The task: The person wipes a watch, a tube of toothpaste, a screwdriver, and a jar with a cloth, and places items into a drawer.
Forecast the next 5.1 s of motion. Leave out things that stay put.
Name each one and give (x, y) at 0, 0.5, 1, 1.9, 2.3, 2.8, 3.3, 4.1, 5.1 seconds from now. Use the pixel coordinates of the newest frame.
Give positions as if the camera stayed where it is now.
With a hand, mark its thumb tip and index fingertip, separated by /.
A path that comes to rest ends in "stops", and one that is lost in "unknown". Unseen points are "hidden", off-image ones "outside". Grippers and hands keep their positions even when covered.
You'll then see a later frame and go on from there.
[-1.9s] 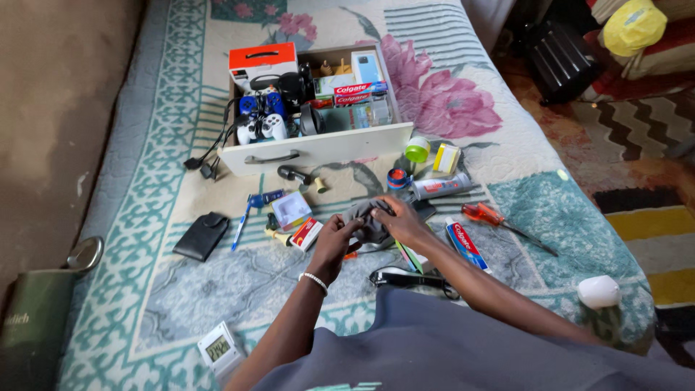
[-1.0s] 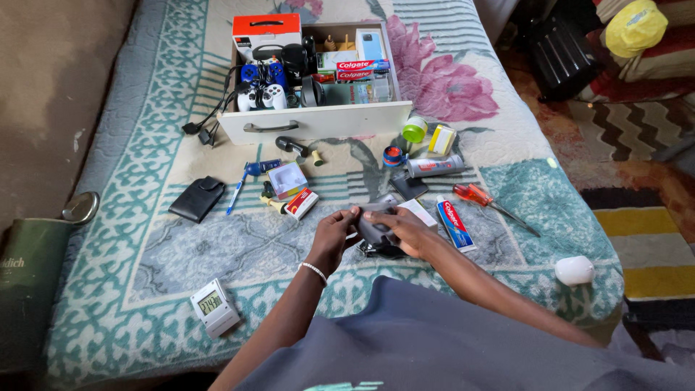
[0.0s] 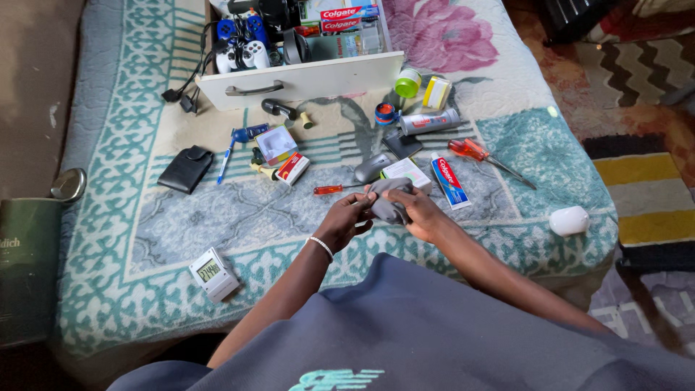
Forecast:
grey cloth: (390, 200) (468, 189) (498, 207) (501, 211) (493, 206) (466, 177) (410, 142) (325, 154) (371, 167)
red and blue Colgate toothpaste tube: (448, 181) (448, 181) (448, 181) (444, 166) (438, 135) (396, 123) (355, 138) (310, 154) (397, 155)
left hand: (373, 195)/(370, 205) (380, 167)/(380, 176) (414, 136)/(413, 135) (432, 150)/(427, 142) (413, 119)/(409, 121) (352, 124)/(361, 125) (312, 148)/(320, 148) (295, 166)/(303, 163) (358, 167)/(367, 163)
right hand: (386, 194)/(376, 188) (472, 170)/(468, 171) (504, 194)/(497, 195) (506, 199)/(501, 199) (500, 191)/(489, 193) (470, 163)/(464, 163) (406, 143)/(408, 132) (346, 160)/(313, 150) (390, 168)/(364, 160)

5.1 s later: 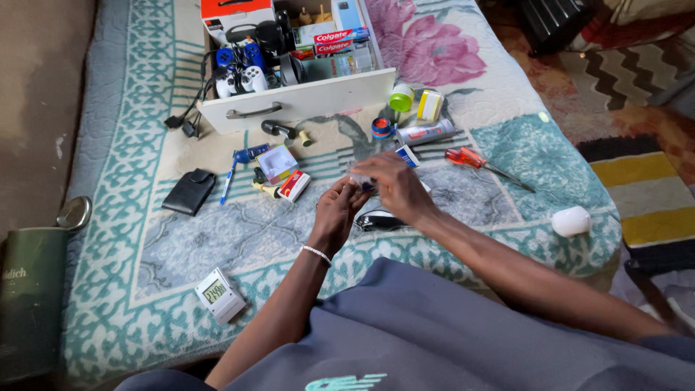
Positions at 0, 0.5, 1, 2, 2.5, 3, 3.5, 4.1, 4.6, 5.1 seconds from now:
grey cloth: (364, 179) (327, 172) (380, 140) (340, 148) (312, 154) (319, 145) (329, 142) (307, 163) (306, 165) (322, 158)
red and blue Colgate toothpaste tube: (389, 165) (359, 152) (322, 160) (303, 152) (317, 168) (318, 167) (313, 170) (308, 172) (306, 158) (323, 152)
left hand: (351, 180)/(361, 176) (321, 173)/(331, 171) (290, 179)/(300, 175) (272, 174)/(282, 170) (299, 181)/(303, 175) (294, 187)/(297, 178) (285, 187)/(291, 181) (284, 183)/(293, 179) (280, 173)/(291, 166) (301, 171)/(309, 165)
right hand: (384, 179)/(356, 172) (346, 180)/(324, 167) (372, 144)/(376, 134) (355, 159)/(331, 147) (319, 156)/(306, 147) (321, 146)/(319, 137) (329, 145)/(317, 136) (318, 168)/(301, 158) (327, 165)/(300, 158) (332, 168)/(321, 152)

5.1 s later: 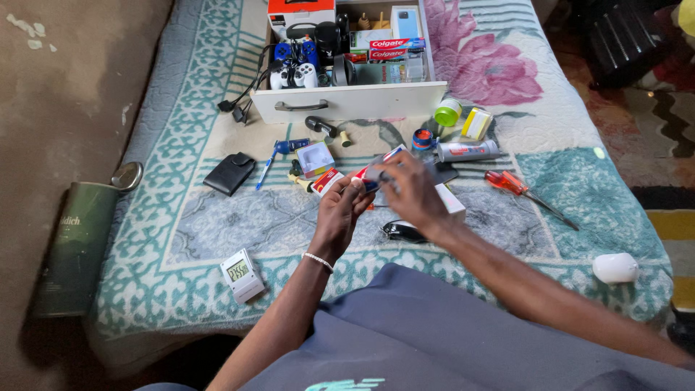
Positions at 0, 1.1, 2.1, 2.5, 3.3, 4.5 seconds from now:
grey cloth: (377, 174) (366, 180) (397, 153) (393, 166) (388, 167) (440, 161)
red and blue Colgate toothpaste tube: (378, 167) (378, 159) (380, 174) (375, 171) (371, 167) (398, 173)
right hand: (385, 185)/(377, 167) (376, 190)/(364, 169) (412, 156)/(386, 148) (411, 178)/(389, 161) (403, 181)/(384, 166) (426, 168)/(425, 158)

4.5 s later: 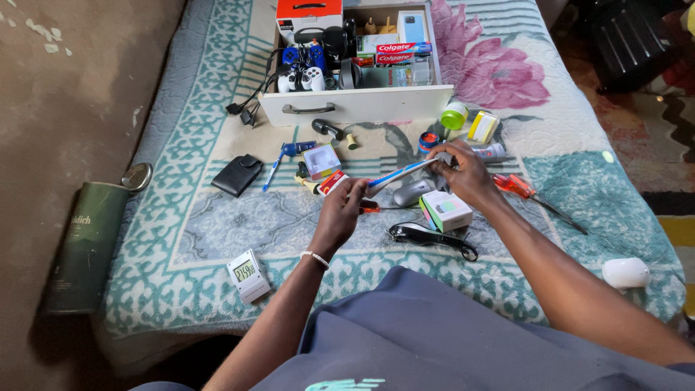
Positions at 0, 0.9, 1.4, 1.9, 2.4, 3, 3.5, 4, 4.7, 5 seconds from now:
grey cloth: (444, 161) (428, 153) (396, 168) (389, 169) (384, 174) (433, 171) (440, 178) (447, 179) (443, 147) (417, 125)
red and blue Colgate toothpaste tube: (402, 173) (395, 175) (388, 177) (381, 175) (383, 166) (398, 169) (405, 172) (406, 168) (406, 128) (383, 104)
left hand: (365, 181)/(369, 188) (364, 189)/(371, 185) (364, 185)/(376, 186) (357, 182)/(368, 186) (355, 179)/(366, 183) (379, 194)/(380, 177) (373, 192)/(372, 174) (362, 181)/(369, 184) (378, 144)/(382, 147) (348, 113)/(355, 118)
right hand: (430, 167)/(430, 157) (420, 154)/(421, 137) (416, 171)/(389, 157) (407, 171)/(382, 158) (403, 191)/(381, 170) (434, 159)/(434, 154) (438, 164)/(438, 163) (446, 158)/(441, 157) (446, 124)/(440, 122) (419, 105)/(416, 101)

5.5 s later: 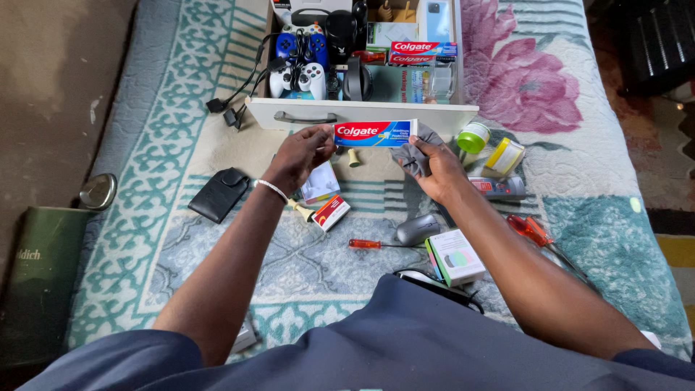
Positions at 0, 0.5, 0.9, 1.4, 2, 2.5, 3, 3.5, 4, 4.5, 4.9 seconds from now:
grey cloth: (415, 152) (418, 114) (427, 124) (438, 132) (436, 130) (436, 132) (456, 117) (477, 93) (466, 89) stops
red and blue Colgate toothpaste tube: (374, 134) (323, 99) (295, 79) (293, 90) (300, 93) (301, 91) (332, 60) (410, 70) (402, 75) (413, 69) (406, 72)
left hand: (324, 130)/(331, 134) (279, 93)/(287, 99) (258, 71)/(262, 73) (260, 80)/(264, 81) (269, 86)/(270, 86) (284, 88)/(273, 89) (307, 56)/(300, 61) (392, 69)/(384, 72) (386, 68)/(375, 71) (413, 72)/(392, 60) (424, 78)/(407, 84)
right hand: (415, 139)/(412, 131) (417, 105)/(420, 103) (425, 114)/(430, 111) (435, 121)/(440, 121) (435, 120)/(439, 121) (434, 124)/(439, 124) (454, 109)/(457, 107) (472, 99)/(476, 93) (470, 102)/(466, 83) stops

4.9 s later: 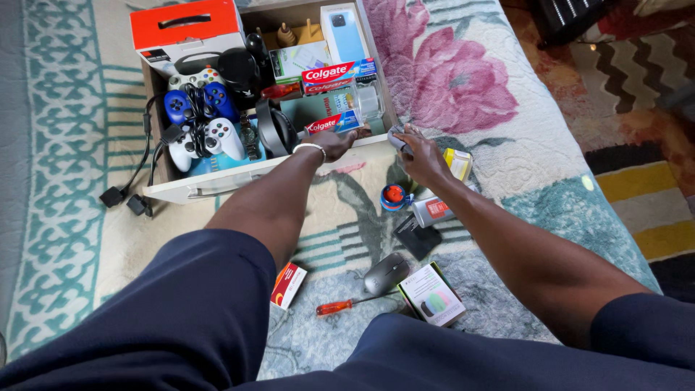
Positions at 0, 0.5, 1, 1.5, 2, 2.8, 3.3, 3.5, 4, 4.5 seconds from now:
grey cloth: (399, 138) (397, 137) (396, 137) (397, 136) (398, 138) (399, 139) (399, 135) (410, 145) (402, 213) (387, 338)
red and blue Colgate toothpaste tube: (331, 125) (326, 117) (315, 107) (318, 101) stops
left hand: (354, 131)/(336, 133) (357, 128)/(340, 130) (352, 120)/(328, 125) (361, 114)/(334, 114) (345, 138)/(312, 157) (386, 120)/(365, 117) (340, 159)/(339, 139) (320, 181)/(315, 153) (314, 252)/(304, 237) (375, 336)/(374, 320)
right hand: (405, 155)/(396, 132) (404, 154)/(394, 133) (407, 156)/(393, 134) (408, 156)/(394, 133) (408, 155)/(398, 134) (410, 158)/(396, 136) (406, 153)/(397, 131) (412, 153)/(412, 136) (405, 202)/(400, 206) (379, 356)/(383, 318)

